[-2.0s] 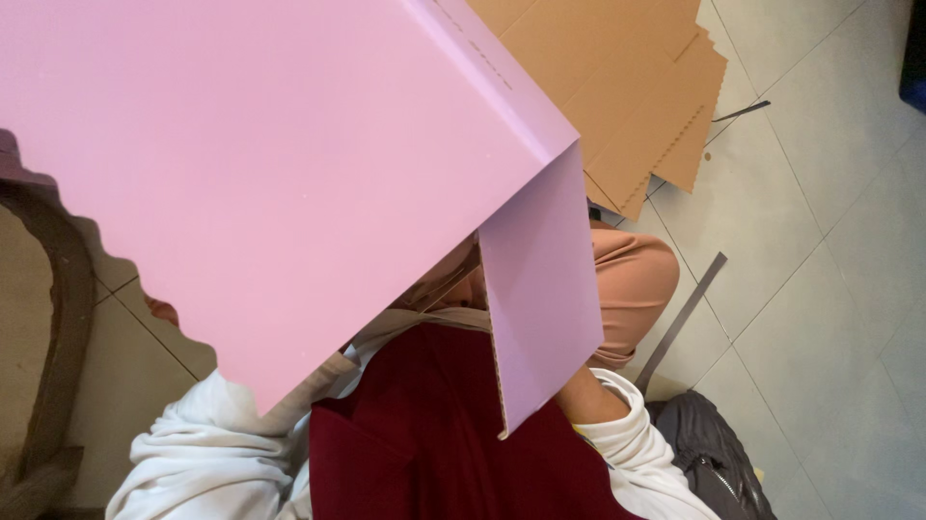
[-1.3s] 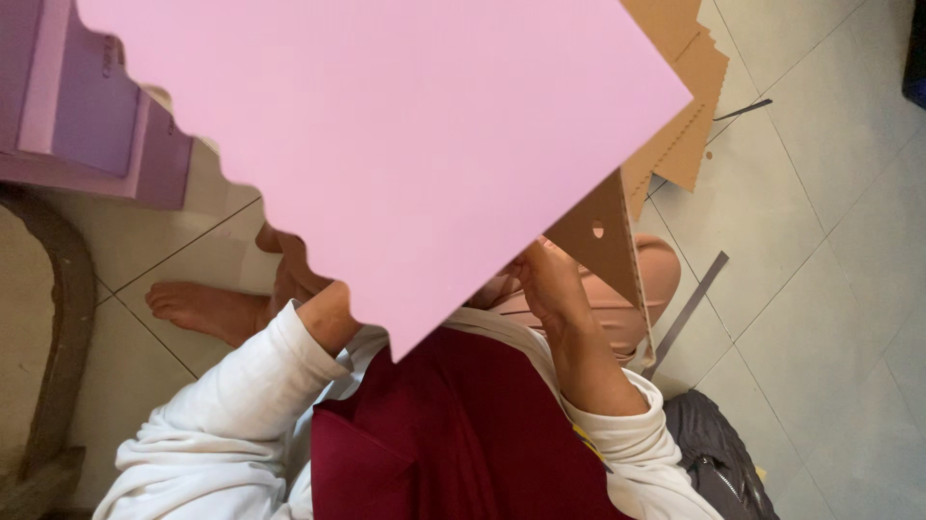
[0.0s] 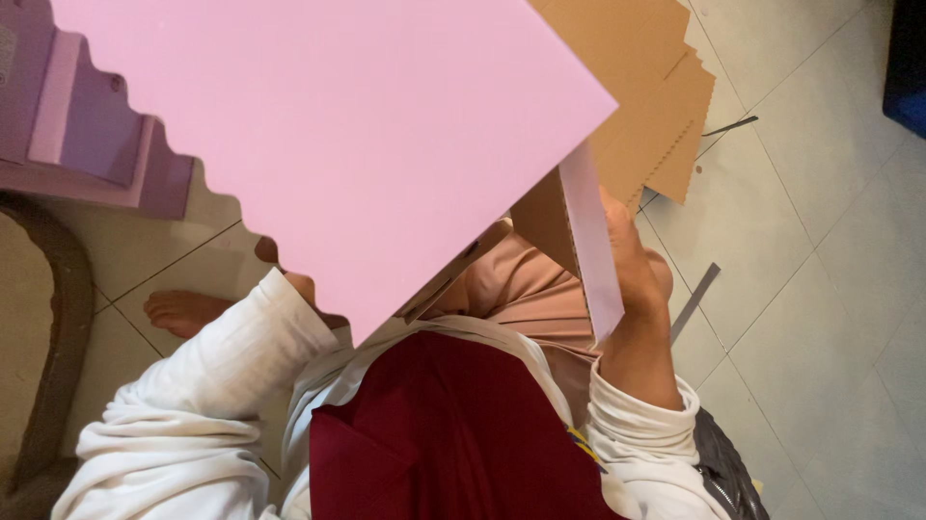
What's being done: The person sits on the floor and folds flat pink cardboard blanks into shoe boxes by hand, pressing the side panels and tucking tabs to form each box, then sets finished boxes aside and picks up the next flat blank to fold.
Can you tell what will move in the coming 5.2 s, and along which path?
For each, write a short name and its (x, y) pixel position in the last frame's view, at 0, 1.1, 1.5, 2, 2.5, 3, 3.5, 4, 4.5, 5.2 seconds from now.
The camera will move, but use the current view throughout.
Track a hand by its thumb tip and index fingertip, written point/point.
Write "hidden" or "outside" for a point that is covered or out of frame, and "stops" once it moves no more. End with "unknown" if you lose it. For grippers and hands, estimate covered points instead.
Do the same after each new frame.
pink cardboard shoe box blank: (376, 159) (415, 124) (428, 117) (427, 116) (456, 132) (451, 120) (482, 102) (487, 100) (524, 83) (531, 182)
left hand: (455, 154)/(479, 147) (491, 220)/(492, 218) (481, 226)/(485, 227) (492, 223)/(491, 229) (492, 233)/(492, 230) (489, 234)/(491, 232) (483, 248)/(482, 242) (467, 268)/(466, 205) (477, 155)/(486, 153) (373, 222)/(453, 189)
right hand: (566, 221)/(571, 220) (510, 236)/(507, 220) (512, 230)/(491, 220) (520, 225)/(508, 220) (510, 227)/(501, 222) (528, 230)/(509, 225) (515, 232)/(509, 228) (553, 205)/(542, 191) (607, 183)/(596, 149) (608, 234)/(609, 230)

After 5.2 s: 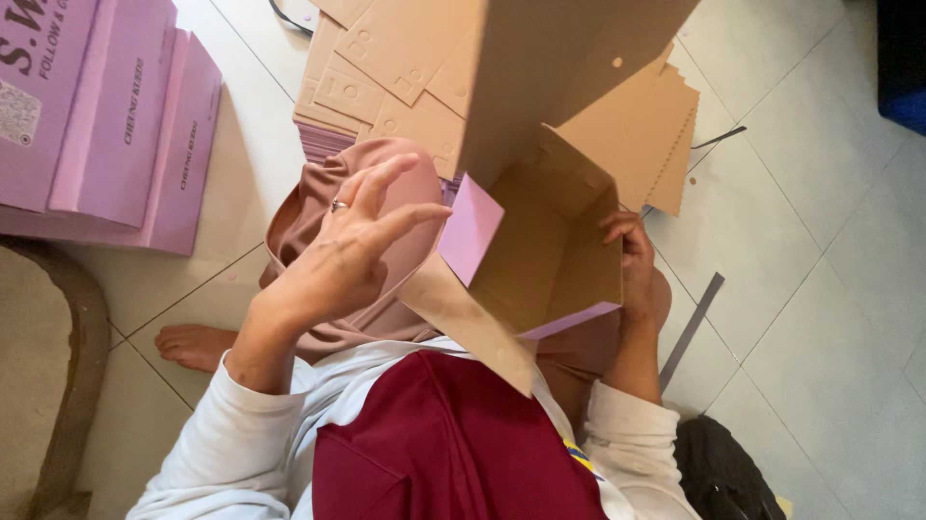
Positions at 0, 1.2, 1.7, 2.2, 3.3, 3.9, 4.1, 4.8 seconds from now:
pink cardboard shoe box blank: (528, 202) (522, 212) (516, 219) (508, 220) (510, 214) (510, 216) (509, 216) (509, 229)
left hand: (370, 249)/(444, 213) (460, 256)/(426, 250) (452, 243)/(443, 239) (461, 245)/(435, 246) (446, 228)/(434, 249) (424, 235)/(423, 238) (419, 246)/(420, 244) (448, 328)/(421, 303)
right hand: (607, 249)/(608, 245) (559, 314)/(577, 282) (625, 303)/(606, 258) (588, 298)/(552, 243) (636, 270)/(642, 270) (615, 295)/(610, 291) (626, 292)/(620, 290) (674, 300)/(635, 310)

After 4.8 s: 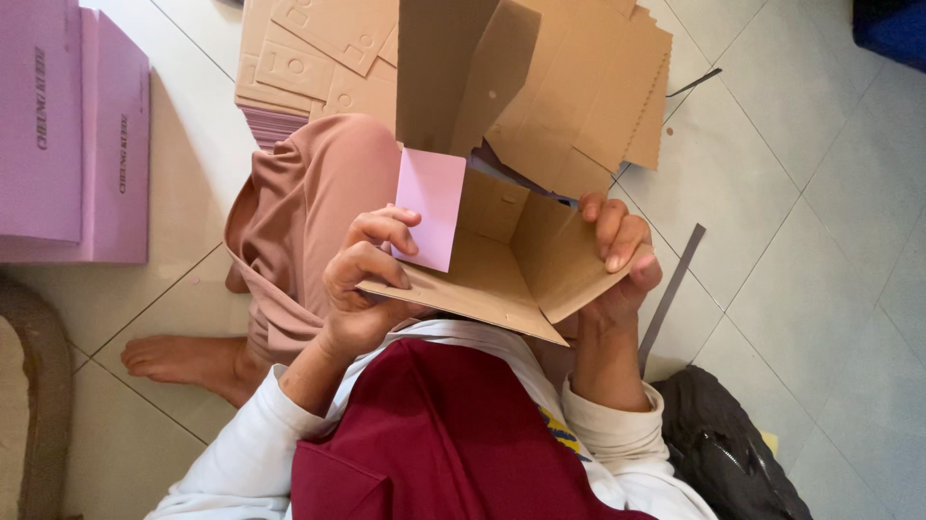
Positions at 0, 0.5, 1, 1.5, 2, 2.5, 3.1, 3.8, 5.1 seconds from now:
pink cardboard shoe box blank: (485, 202) (472, 204) (487, 204) (498, 219) (508, 209) (500, 208) (506, 190) (514, 183) (500, 182)
left hand: (432, 311)/(400, 288) (422, 251)/(401, 245) (484, 243)/(442, 237) (453, 231)/(474, 209) (461, 310)/(468, 285) (471, 326)/(466, 304) (505, 277)/(448, 140) (502, 238)/(461, 154) (468, 267)/(422, 217)
right hand: (659, 259)/(620, 273) (627, 279)/(599, 277) (527, 259)/(551, 223) (552, 281)/(570, 266) (518, 307)/(533, 268) (517, 315)/(518, 271) (511, 293)/(511, 273) (499, 290)/(506, 271) (512, 280)/(501, 273)

